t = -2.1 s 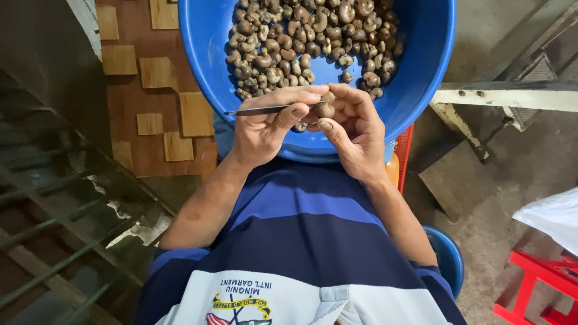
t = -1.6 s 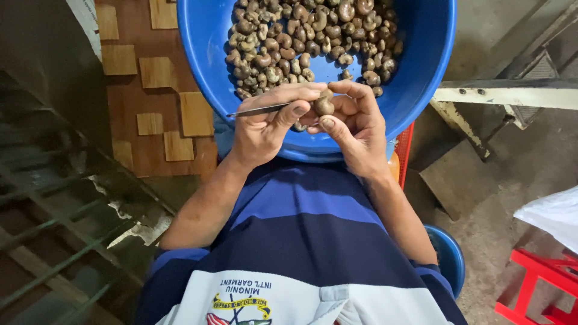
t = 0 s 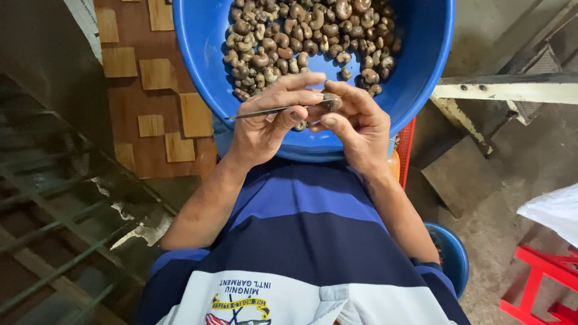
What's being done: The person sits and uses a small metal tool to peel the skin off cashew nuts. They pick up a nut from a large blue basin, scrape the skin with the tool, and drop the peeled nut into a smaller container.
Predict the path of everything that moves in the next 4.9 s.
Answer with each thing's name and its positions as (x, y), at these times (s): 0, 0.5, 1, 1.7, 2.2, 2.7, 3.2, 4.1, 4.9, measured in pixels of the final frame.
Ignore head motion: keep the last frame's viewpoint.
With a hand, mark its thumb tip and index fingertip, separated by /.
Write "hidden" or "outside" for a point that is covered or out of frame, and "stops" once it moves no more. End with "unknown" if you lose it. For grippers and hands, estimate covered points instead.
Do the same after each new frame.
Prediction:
right hand: (325, 117)/(329, 84) (323, 115)/(320, 94) (320, 116)/(325, 95) (316, 115)/(328, 92) (327, 112)/(333, 90) (322, 116)/(332, 93) (316, 114)/(325, 94) (319, 118)/(318, 100) (328, 109)/(335, 94)

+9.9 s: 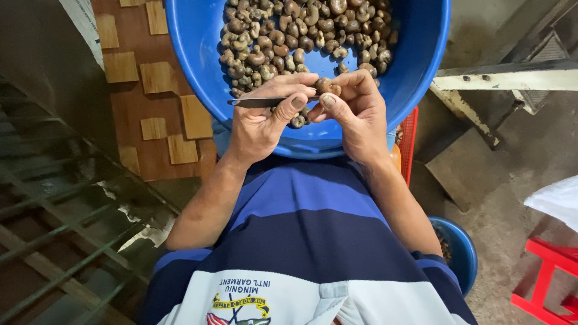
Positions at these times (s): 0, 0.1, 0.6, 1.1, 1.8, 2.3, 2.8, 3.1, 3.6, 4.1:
brown cashew nut: (327, 88) (327, 87) (327, 88) (326, 88) (321, 93) (323, 92) (323, 93) (322, 91) (438, 68) hidden
left hand: (302, 96)/(310, 85) (302, 98)/(312, 85) (296, 96)/(310, 86) (288, 94)/(304, 86) (291, 95)/(301, 83) (298, 100)/(310, 87) (303, 102)/(312, 88) (302, 100)/(311, 87) (290, 93)/(303, 82) (290, 95)/(304, 83)
right hand: (326, 97)/(331, 85) (326, 97)/(332, 86) (326, 97)/(331, 86) (327, 97)/(332, 85) (318, 104)/(326, 92) (316, 104)/(327, 92) (316, 103)/(327, 90) (318, 101)/(326, 86) (434, 76)/(449, 79) (406, 131)/(410, 136)

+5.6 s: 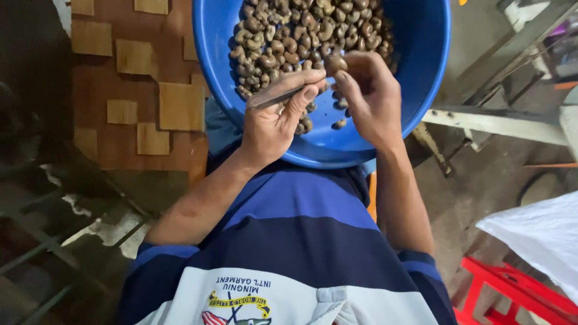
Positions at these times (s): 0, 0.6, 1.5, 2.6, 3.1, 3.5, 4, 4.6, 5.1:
small metal peeling knife: (284, 96) (328, 118) (315, 121) (322, 131) (323, 136) (320, 133) (321, 133) (318, 123) (320, 127)
brown cashew nut: (335, 64) (344, 108) (354, 105) (354, 109) (354, 108) (348, 111) (350, 112) (349, 113) (351, 106)
left hand: (313, 93)/(320, 74) (350, 117)/(361, 105) (341, 119)/(354, 106) (349, 128)/(363, 118) (353, 131)/(363, 120) (349, 125)/(360, 113) (349, 125)/(361, 114) (343, 117)/(354, 105) (349, 127)/(357, 117)
right hand: (338, 72)/(340, 64) (339, 128)/(351, 96) (351, 116)/(358, 100) (347, 122)/(352, 96) (347, 120)/(351, 100) (339, 122)/(346, 103) (339, 121)/(348, 103) (340, 121)/(348, 107) (346, 120)/(348, 107)

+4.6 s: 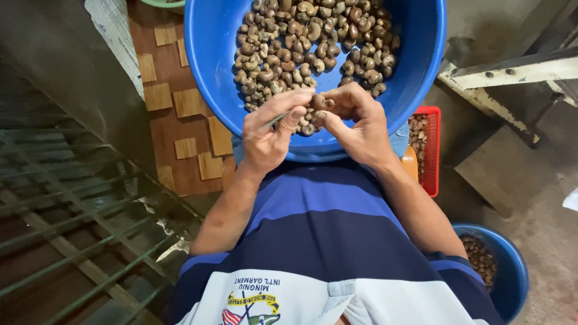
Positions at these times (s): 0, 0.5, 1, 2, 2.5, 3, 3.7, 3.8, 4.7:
small metal peeling knife: (278, 118) (279, 122) (273, 116) (275, 125) (283, 131) (282, 132) (278, 131) stops
left hand: (300, 107)/(309, 94) (306, 115)/(314, 104) (296, 112)/(305, 100) (305, 114)/(309, 101) (312, 117)/(318, 101) (315, 121)/(322, 105) (309, 119)/(315, 104) stops
right hand: (316, 112)/(319, 97) (324, 109)/(324, 96) (317, 114)/(319, 97) (313, 115)/(316, 100) (315, 112)/(319, 98) (320, 110)/(321, 98) (336, 99)/(328, 86) (333, 106)/(327, 89) (321, 116)/(323, 87)

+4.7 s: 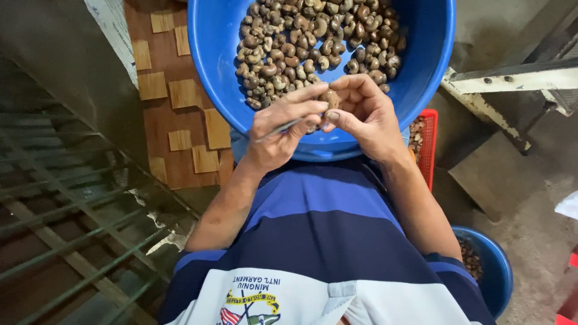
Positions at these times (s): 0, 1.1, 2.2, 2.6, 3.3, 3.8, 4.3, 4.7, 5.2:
small metal peeling knife: (282, 127) (275, 109) (270, 110) (261, 116) (279, 123) (274, 119) (280, 119) (282, 119) (283, 124)
brown cashew nut: hidden hidden hidden (336, 86) (327, 99) stops
left hand: (315, 118)/(322, 105) (303, 101)/(310, 89) (298, 103)/(301, 84) (292, 106)/(302, 90) (312, 115)/(318, 101) (303, 107)/(315, 95) (307, 109)/(319, 96) (308, 113)/(320, 101) (315, 117)/(323, 104)
right hand: (327, 114)/(331, 85) (451, 131)/(447, 126) (356, 74)/(354, 64) (336, 90)/(344, 82) (319, 106)/(325, 90) (321, 109)/(325, 93) (332, 103)/(327, 96) (334, 102)/(327, 95) (330, 104)/(322, 96)

